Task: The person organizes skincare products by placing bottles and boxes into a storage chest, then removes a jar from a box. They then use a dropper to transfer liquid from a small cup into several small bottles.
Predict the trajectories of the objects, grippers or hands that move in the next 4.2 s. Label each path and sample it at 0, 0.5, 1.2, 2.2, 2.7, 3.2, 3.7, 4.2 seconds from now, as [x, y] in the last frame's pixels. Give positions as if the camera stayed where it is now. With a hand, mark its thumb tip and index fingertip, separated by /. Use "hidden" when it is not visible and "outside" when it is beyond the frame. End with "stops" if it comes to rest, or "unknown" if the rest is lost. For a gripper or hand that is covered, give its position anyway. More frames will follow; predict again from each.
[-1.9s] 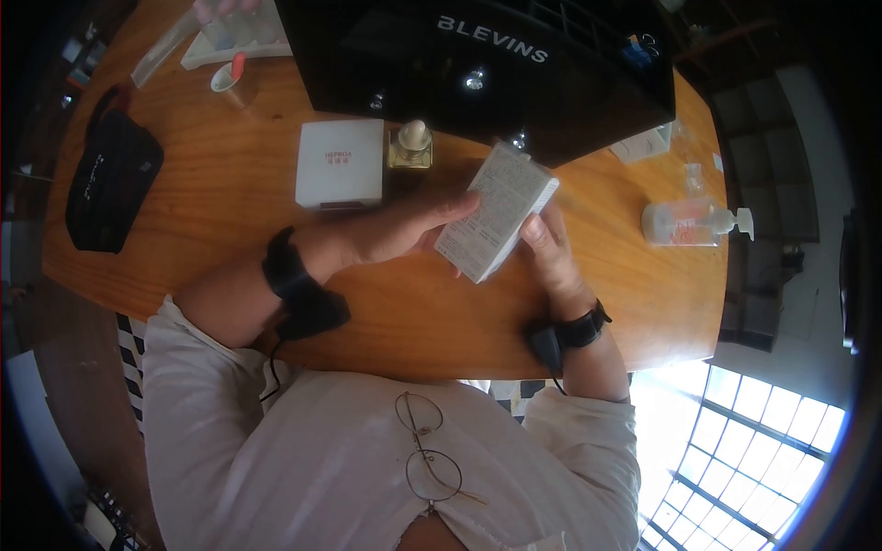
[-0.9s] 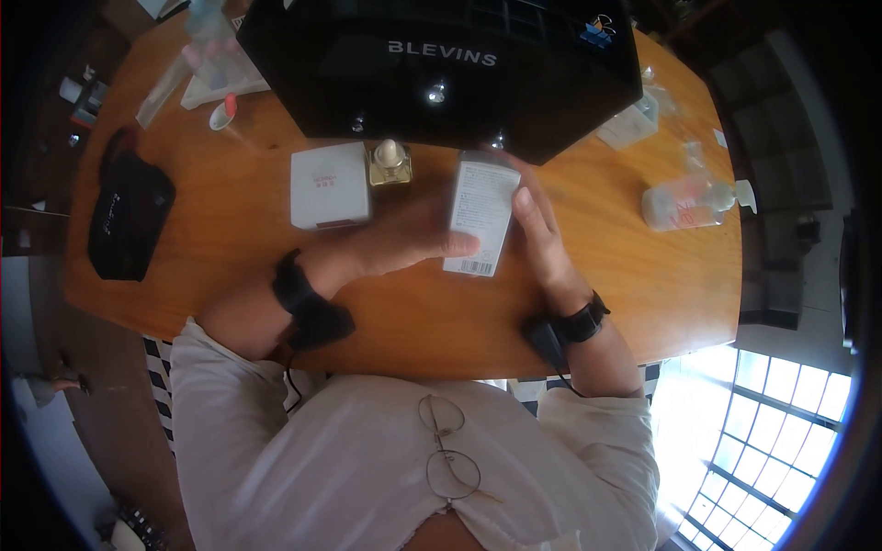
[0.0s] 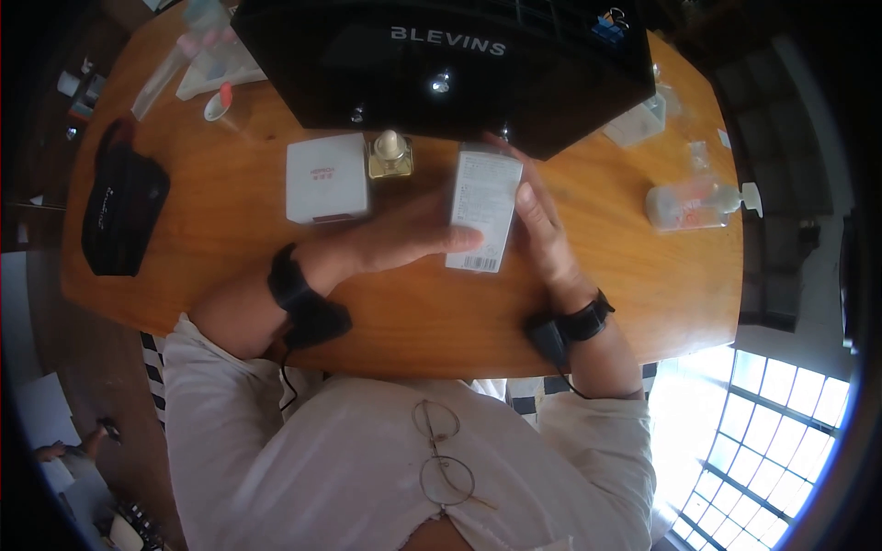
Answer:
left hand: [482, 233]/[499, 185] [483, 236]/[496, 186] [478, 236]/[495, 190] [466, 205]/[487, 193] [454, 188]/[488, 201] [446, 186]/[488, 202] stops
right hand: [521, 184]/[491, 137] [521, 186]/[485, 153] [519, 184]/[483, 161] [518, 186]/[481, 166] stops

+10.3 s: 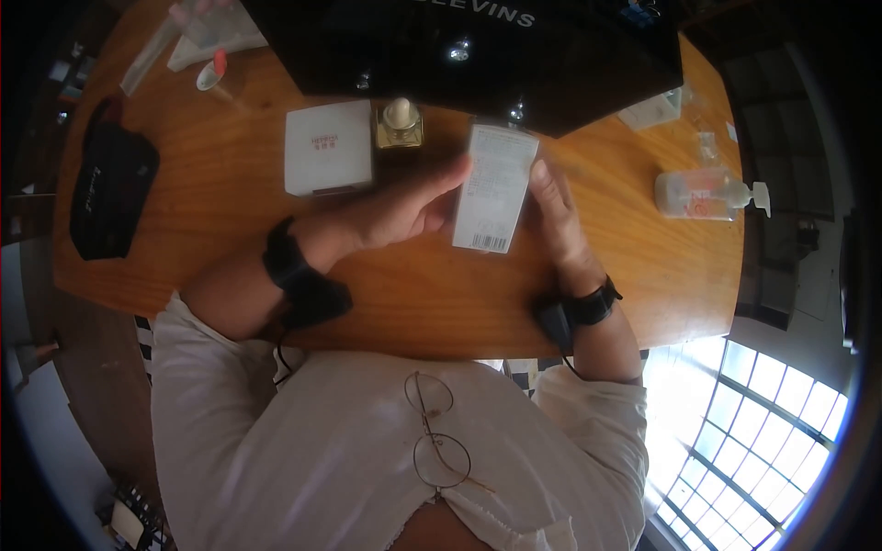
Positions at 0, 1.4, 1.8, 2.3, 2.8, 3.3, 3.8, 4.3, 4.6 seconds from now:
smaller white and maroon skincare carton: [495, 187] [495, 186] [487, 189] [499, 187] [498, 183] [498, 182] [501, 193] hidden outside
left hand: [458, 152]/[500, 171] [489, 200]/[509, 172] [455, 153]/[506, 179] [461, 155]/[496, 170] [487, 197]/[503, 174] unknown
right hand: [533, 162]/[493, 145] [534, 163]/[495, 142] [525, 177]/[490, 138] [508, 192]/[522, 110] [545, 157]/[520, 106] [544, 155]/[514, 110] [568, 152]/[512, 114] [549, 152]/[486, 156] [529, 156]/[480, 160]

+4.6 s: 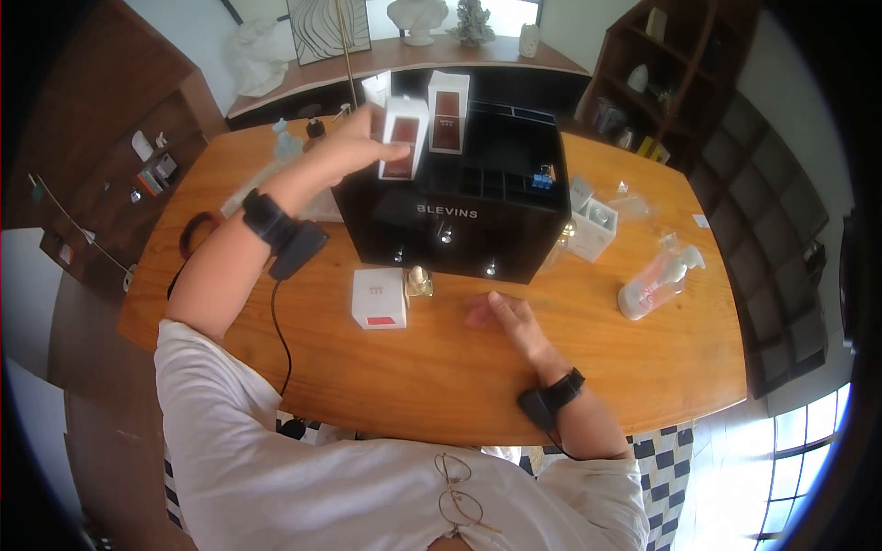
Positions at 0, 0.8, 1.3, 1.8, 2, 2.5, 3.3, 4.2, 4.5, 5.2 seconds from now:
smaller white and maroon skincare carton: [402, 141] [408, 116] [414, 125] stops
larger white and maroon skincare carton: [446, 114] [446, 114] [446, 114] [446, 114] [446, 114] [446, 114] [446, 114] [447, 117] [446, 108] [457, 295]
left hand: [408, 149]/[394, 115] [417, 148]/[414, 137] [280, 15]/outside [306, 83]/[348, 75] [304, 83]/[350, 79] [303, 91]/[349, 92] [286, 138]/[296, 122] [453, 112]/[462, 74] [449, 108]/[457, 67] [464, 317]/[478, 252]

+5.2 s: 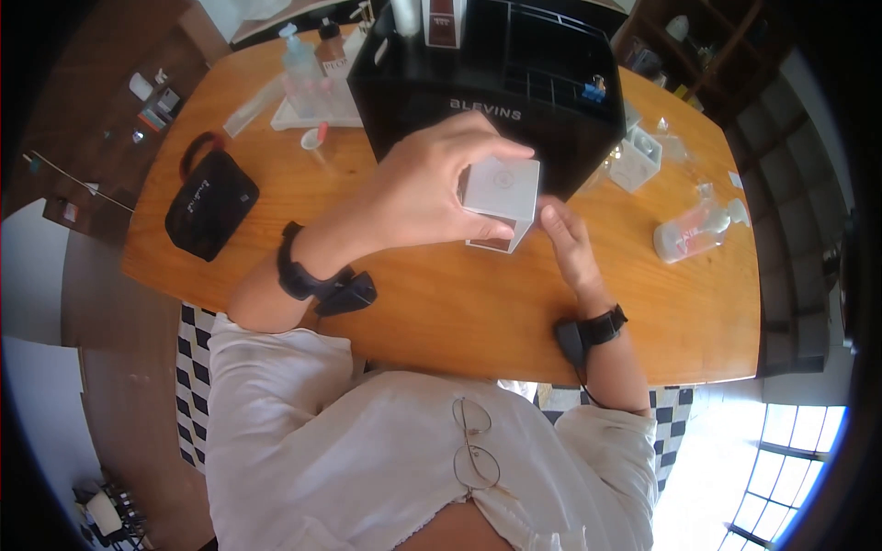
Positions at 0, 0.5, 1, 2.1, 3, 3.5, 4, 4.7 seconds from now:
larger white and maroon skincare carton: [500, 202] [514, 218] [513, 227] [500, 244] [504, 242] [514, 239] [507, 240] [513, 256]
left hand: [506, 229]/[529, 154] [515, 239]/[529, 188] [500, 238]/[525, 197] [517, 262]/[508, 229] [472, 241]/[498, 223] [504, 258]/[522, 226] [473, 293]/[505, 273] [479, 265]/[546, 236]
right hand: [539, 211]/[520, 201] [502, 261]/[507, 201] [506, 267]/[504, 206] [484, 271]/[492, 227] [489, 271]/[498, 214] [488, 267]/[501, 218] [488, 265]/[500, 218] [490, 279]/[498, 225]

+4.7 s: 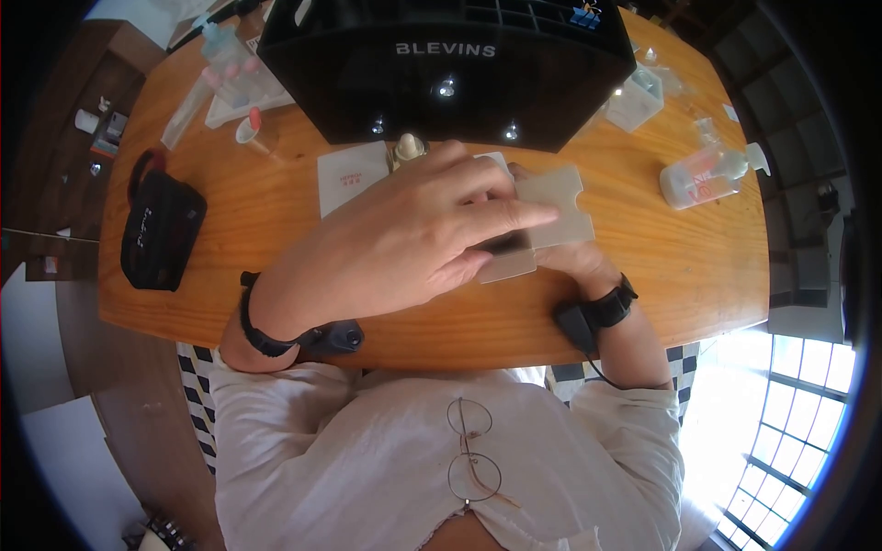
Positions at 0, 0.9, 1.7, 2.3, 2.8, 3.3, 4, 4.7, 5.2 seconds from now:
larger white and maroon skincare carton: [507, 231] [505, 220] [468, 227] [475, 226] [476, 228] [481, 225] stops
dark bottle with black cap: hidden [498, 229] [419, 217] [461, 213] [468, 201] [478, 203] [478, 198] [478, 193] [477, 209]
left hand: [467, 257]/[553, 215] [472, 231]/[506, 194] [418, 252]/[461, 165] [443, 234]/[489, 176] [465, 238]/[493, 177] [467, 242]/[493, 181] [459, 205]/[512, 159] [435, 199]/[459, 150] [460, 243]/[467, 151]
right hand: [482, 259]/[483, 192] [475, 258]/[484, 194] [471, 266]/[479, 200] [468, 265]/[473, 190] [472, 263]/[477, 182] [471, 253]/[478, 187] [471, 256]/[479, 191] [486, 249]/[531, 135] [507, 248]/[516, 164]

